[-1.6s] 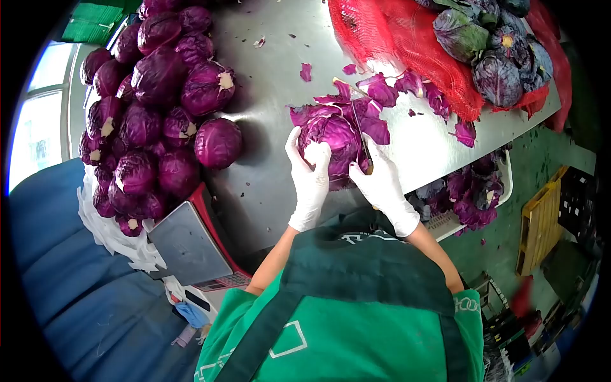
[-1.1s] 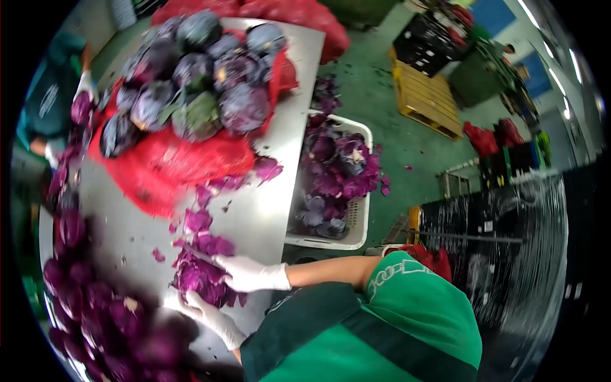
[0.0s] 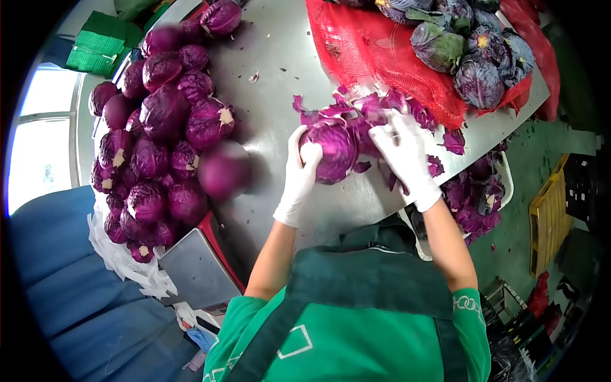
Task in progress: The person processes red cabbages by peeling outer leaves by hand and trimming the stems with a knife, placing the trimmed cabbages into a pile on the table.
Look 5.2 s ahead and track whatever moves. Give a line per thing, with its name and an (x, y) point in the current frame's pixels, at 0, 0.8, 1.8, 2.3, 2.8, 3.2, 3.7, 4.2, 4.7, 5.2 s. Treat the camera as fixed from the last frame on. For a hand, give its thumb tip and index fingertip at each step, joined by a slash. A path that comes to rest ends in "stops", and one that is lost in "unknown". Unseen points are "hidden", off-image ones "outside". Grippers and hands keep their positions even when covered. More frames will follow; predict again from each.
red cabbage: (329, 151) (338, 156) (345, 156) (336, 163) (340, 167) (343, 171) (335, 179) (329, 169) stops
kitchen knife: hidden hidden hidden (349, 133) (374, 125) (357, 128) (360, 153) (335, 169) (368, 124) (334, 149)
left hand: (321, 147)/(304, 126) (345, 167)/(318, 127) (347, 166)/(335, 123) (335, 181)/(329, 132) (345, 187)/(321, 143) (344, 194)/(342, 151) (346, 205)/(330, 161) (337, 193)/(335, 157) (333, 181)/(315, 136) (334, 188)/(322, 139)
right hand: (373, 130)/(381, 109) (379, 135)/(381, 133) (383, 121)/(387, 124) (345, 152)/(341, 135) (371, 140)/(381, 137) (356, 155)/(366, 132) (360, 172)/(365, 158) (337, 184)/(338, 164) (362, 141)/(368, 122) (337, 172)/(339, 150)

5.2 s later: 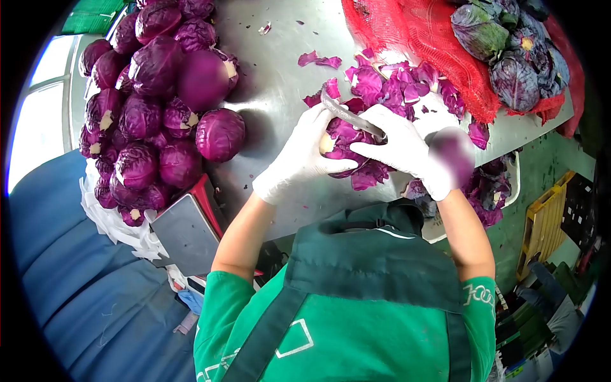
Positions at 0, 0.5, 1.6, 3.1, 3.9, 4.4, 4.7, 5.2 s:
red cabbage: (345, 143) (348, 140) (353, 146) (332, 140) (321, 152) (335, 159) (336, 157) (339, 168)
kitchen knife: (355, 120) (342, 130) (409, 126) (372, 134) (339, 141) (363, 147) (360, 129) (342, 110)
left hand: (349, 164)/(343, 107) (350, 154)/(360, 115) (355, 167)/(349, 116) (341, 173)/(316, 109) (341, 169)/(303, 135) (351, 178)/(319, 134) (349, 176)/(323, 133) (344, 187)/(332, 143)
right hand: (356, 147)/(361, 121) (356, 126)/(358, 119) (386, 134)/(378, 135) (374, 160)/(374, 139) (342, 163)/(349, 141) (346, 166)/(360, 124) (357, 149)/(366, 140) (342, 141)/(362, 104)

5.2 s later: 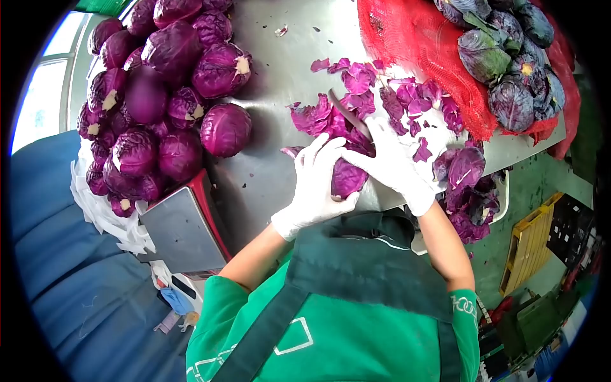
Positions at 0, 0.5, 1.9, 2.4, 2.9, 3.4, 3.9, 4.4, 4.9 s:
red cabbage: (346, 172) (346, 179) (383, 150) (353, 158) (365, 143) (351, 137) (360, 146) (364, 153) (371, 149)
kitchen knife: (352, 117) (352, 106) (385, 152) (376, 149) (394, 132) (425, 116) (442, 92) (381, 131) (410, 130)
left hand: (348, 191)/(343, 147) (346, 204)/(344, 162) (382, 167)/(373, 117) (351, 182)/(340, 133) (375, 164)/(350, 120) (363, 166)/(326, 132) (359, 174)/(343, 124) (377, 178)/(359, 130) (373, 175)/(362, 124)
right hand: (350, 146)/(371, 114) (350, 125)/(367, 118) (394, 181)/(399, 173) (375, 166)/(379, 146) (394, 151)/(402, 128) (417, 133)/(422, 126) (418, 116)/(445, 99) (385, 156)/(395, 142) (405, 136)/(412, 136)

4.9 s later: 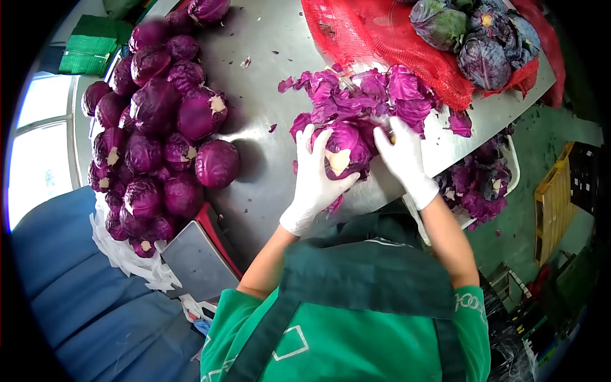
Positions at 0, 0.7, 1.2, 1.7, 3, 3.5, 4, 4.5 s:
red cabbage: (344, 151) (343, 141) (349, 146) (345, 147) (348, 147) (331, 160) (335, 168) (320, 180)
kitchen knife: (380, 121) (343, 133) (383, 79) (344, 128) (346, 109) (336, 122) (344, 108) hidden
left hand: (354, 175)/(327, 129) (362, 157)/(328, 113) (360, 172)/(325, 123) (363, 160)/(322, 114) (362, 167)/(324, 121) (343, 186)/(308, 141) (342, 171)/(317, 154) (327, 195)/(302, 162)
right hand: (375, 129)/(384, 127) (365, 150)/(363, 118) (391, 100)/(392, 80) (362, 145)/(359, 114) (355, 126)/(360, 102) (338, 149)/(343, 124) (357, 120)/(365, 119) (334, 194)/(342, 148)

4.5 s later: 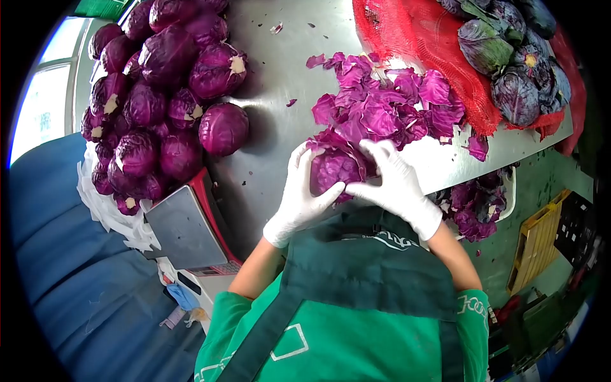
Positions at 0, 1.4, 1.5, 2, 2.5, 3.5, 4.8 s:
red cabbage: (336, 170) (320, 164) (328, 159) (333, 163) (346, 152) (357, 160) (352, 168)
kitchen knife: hidden hidden hidden (365, 126) (359, 144) (380, 98) (351, 131)
left hand: (339, 186)/(321, 146) (277, 163)/(303, 134) (319, 184)/(317, 137) (328, 175)/(305, 130) (358, 170)/(327, 119) (364, 182)/(334, 124) (353, 191)/(336, 132)
right hand: (348, 188)/(365, 142) (422, 119)/(426, 107) (375, 150)/(373, 126) (357, 152)/(352, 143) (372, 168)/(378, 136) (374, 133)/(391, 100) (355, 159)/(364, 129)

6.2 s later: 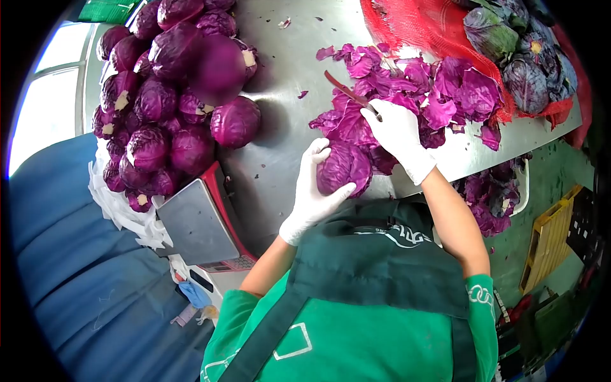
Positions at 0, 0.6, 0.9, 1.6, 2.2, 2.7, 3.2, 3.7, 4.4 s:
red cabbage: (344, 169) (344, 139) (354, 135) (375, 138) (369, 146) (364, 145) (367, 146) (361, 143) (361, 151)
kitchen knife: (353, 95) (372, 103) (382, 107) (384, 125) (416, 95) (376, 131) (381, 122) (373, 125) (413, 106)
left hand: (352, 188)/(330, 153) (309, 134)/(322, 130) (352, 149)/(310, 134) (384, 160)/(355, 107) (378, 172)/(344, 119) (376, 166)/(340, 118) (381, 164)/(343, 119) (375, 167)/(339, 118) (360, 180)/(342, 122)
right hand: (364, 113)/(372, 114) (417, 109)/(427, 100) (374, 135)/(381, 113) (394, 153)/(407, 122) (421, 106)/(418, 93) (384, 157)/(398, 125) (390, 148)/(395, 127) (386, 147)/(396, 115) (414, 118)/(417, 100)

